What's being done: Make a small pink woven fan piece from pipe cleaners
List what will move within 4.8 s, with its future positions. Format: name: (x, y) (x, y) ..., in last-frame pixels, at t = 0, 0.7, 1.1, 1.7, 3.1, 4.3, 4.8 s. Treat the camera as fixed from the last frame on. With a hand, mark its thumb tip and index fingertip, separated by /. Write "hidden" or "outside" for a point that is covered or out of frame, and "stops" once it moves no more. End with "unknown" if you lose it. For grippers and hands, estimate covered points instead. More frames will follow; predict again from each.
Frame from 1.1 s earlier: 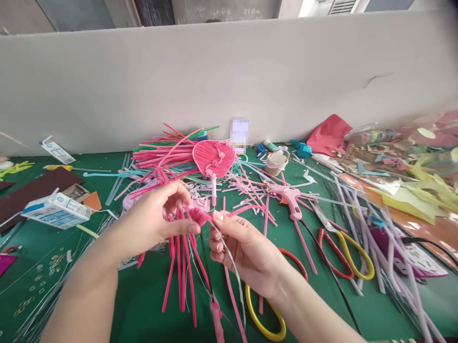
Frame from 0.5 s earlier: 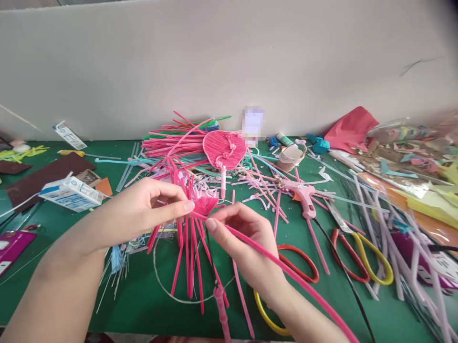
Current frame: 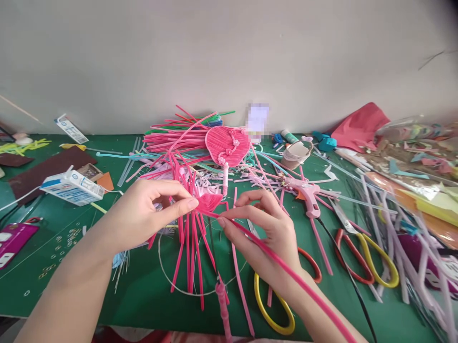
wire hoop fan with pink pipe cleaner weaving: (208, 204) (218, 199) (221, 198) (224, 202) (219, 204) (237, 227) (230, 198)
left hand: (200, 201)/(190, 216) (221, 207)/(207, 215) (228, 204)/(219, 209) (233, 207)/(220, 213) (231, 210)/(222, 203) (240, 227)/(241, 215) (230, 194)/(228, 213)
right hand: (227, 217)/(223, 217) (228, 211)/(228, 215) (228, 215)/(229, 218) (243, 199)/(246, 200) (238, 198)/(240, 194) (241, 220)/(217, 204) unknown

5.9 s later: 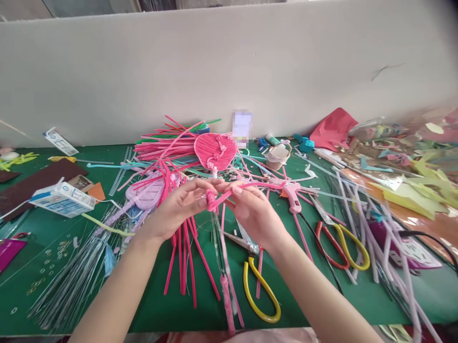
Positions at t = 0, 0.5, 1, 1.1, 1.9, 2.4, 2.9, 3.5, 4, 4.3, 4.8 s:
wire hoop fan with pink pipe cleaner weaving: (212, 200) (210, 193) (207, 194) (206, 195) (204, 195) (205, 198) stops
pink hot glue gun: (289, 191) (289, 191) (289, 188) (296, 185) (299, 205) (253, 210) (255, 210) (256, 211) (259, 217) (289, 188) hidden
left hand: (215, 199)/(215, 192) (208, 196)/(206, 192) (202, 196)/(201, 196) (200, 193)/(200, 197) (198, 191)/(198, 200) (199, 193)/(199, 203) (200, 194)/(199, 204) (199, 194)/(199, 204) (199, 194)/(199, 203) (201, 196)/(201, 201) (202, 199)/(199, 202)
right hand: (232, 185)/(228, 192) (270, 193)/(273, 196) (282, 195)/(294, 197) (288, 195)/(302, 195) (277, 210)/(294, 229) (245, 215)/(245, 208) (245, 216)/(246, 208) (244, 216)/(246, 211) (252, 221)/(258, 226) (280, 196)/(296, 204) (219, 200)/(225, 186)

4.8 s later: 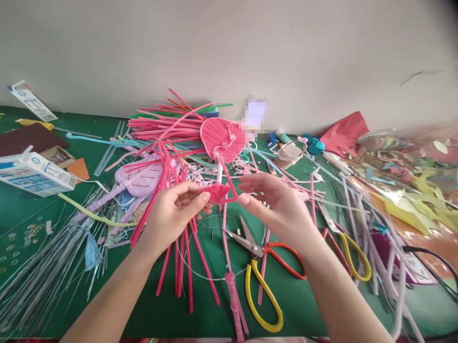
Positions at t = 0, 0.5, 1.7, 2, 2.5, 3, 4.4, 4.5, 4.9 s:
wire hoop fan with pink pipe cleaner weaving: (217, 193) (220, 196) (220, 198) (218, 198) (219, 199) (218, 202) (219, 201) (222, 200) (225, 204)
left hand: (213, 194)/(208, 197) (219, 203)/(215, 194) (214, 200)/(222, 206) (223, 204)/(222, 200) (222, 207)/(221, 207) (224, 204)/(223, 209) (219, 210)/(221, 206) (221, 207)/(223, 197) (227, 210)/(224, 201)
right hand: (236, 197)/(240, 181) (224, 210)/(227, 189) (224, 204)/(219, 188) (220, 208)/(217, 188) (228, 201)/(230, 196) (223, 200)/(227, 202) (230, 208)/(225, 196) (232, 207)/(227, 197) (234, 209)/(231, 203)

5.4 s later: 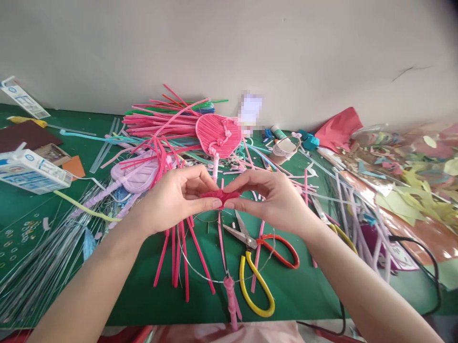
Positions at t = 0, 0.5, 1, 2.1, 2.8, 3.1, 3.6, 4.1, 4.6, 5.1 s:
wire hoop fan with pink pipe cleaner weaving: (221, 197) (222, 198) (219, 200) (242, 196) (222, 190) (218, 188) stops
pink hot glue gun: (296, 191) (296, 191) (296, 191) (296, 191) (296, 191) (293, 190) (315, 179) (271, 194) (267, 192) (266, 193)
left hand: (226, 204)/(215, 194) (226, 204)/(219, 185) (227, 210)/(221, 187) (247, 197)/(244, 189) (230, 192)/(222, 188) (219, 188)/(220, 171) (219, 191)/(223, 177) stops
right hand: (222, 206)/(223, 196) (223, 208)/(221, 194) (223, 207)/(221, 195) (248, 196)/(245, 203) (240, 195)/(231, 189) (286, 190)/(299, 192) (303, 186)/(317, 189) (270, 208)/(288, 227) (267, 206)/(282, 223) (268, 206)/(281, 223)

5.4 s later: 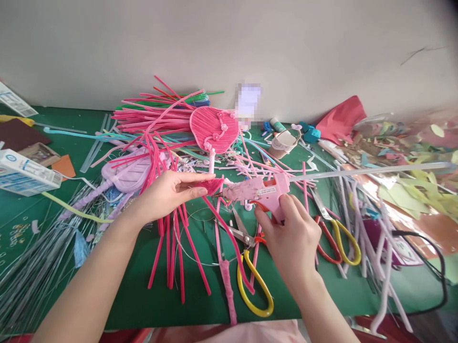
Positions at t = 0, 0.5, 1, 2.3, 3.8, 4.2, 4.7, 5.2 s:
wire hoop fan with pink pipe cleaner weaving: (213, 187) (212, 187) (211, 187) (211, 190) (220, 188) stops
pink hot glue gun: (263, 191) (265, 197) (296, 181) (307, 182) stops
left hand: (212, 190)/(216, 177) (212, 190)/(215, 176) (213, 188)/(215, 176) (205, 190)/(213, 179) (225, 193)/(222, 183) (225, 196)/(223, 184) (227, 196)/(225, 183) (226, 200)/(218, 188)
right hand: (266, 205)/(277, 222) (271, 207)/(290, 228) (290, 184)/(293, 192) (230, 224)/(215, 214) (239, 204)/(227, 202) (241, 198)/(238, 197) (234, 179)/(239, 183) (230, 179)/(234, 182)

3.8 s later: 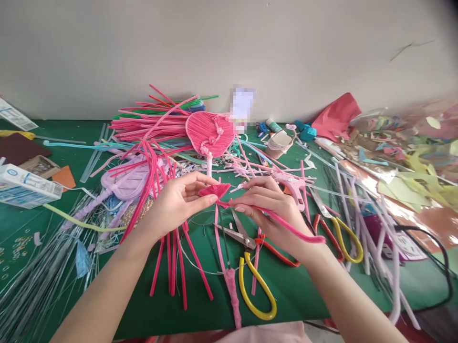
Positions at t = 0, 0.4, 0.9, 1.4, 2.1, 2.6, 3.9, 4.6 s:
wire hoop fan with pink pipe cleaner weaving: (216, 192) (217, 193) (219, 195) (216, 196) (226, 201) (226, 205) (211, 203) (201, 200)
left hand: (222, 197)/(219, 187) (222, 200)/(220, 187) (223, 200)/(221, 187) (223, 204)/(215, 192) (227, 214)/(221, 201) (226, 214)/(225, 198) (219, 208)/(209, 196) (209, 200)/(219, 179)
right hand: (236, 208)/(224, 206) (238, 201)/(235, 200) (229, 183)/(235, 186) (225, 183)/(230, 186) (241, 189)/(242, 203) (242, 197)/(235, 204) (242, 198)/(237, 205) (233, 199)/(227, 204)

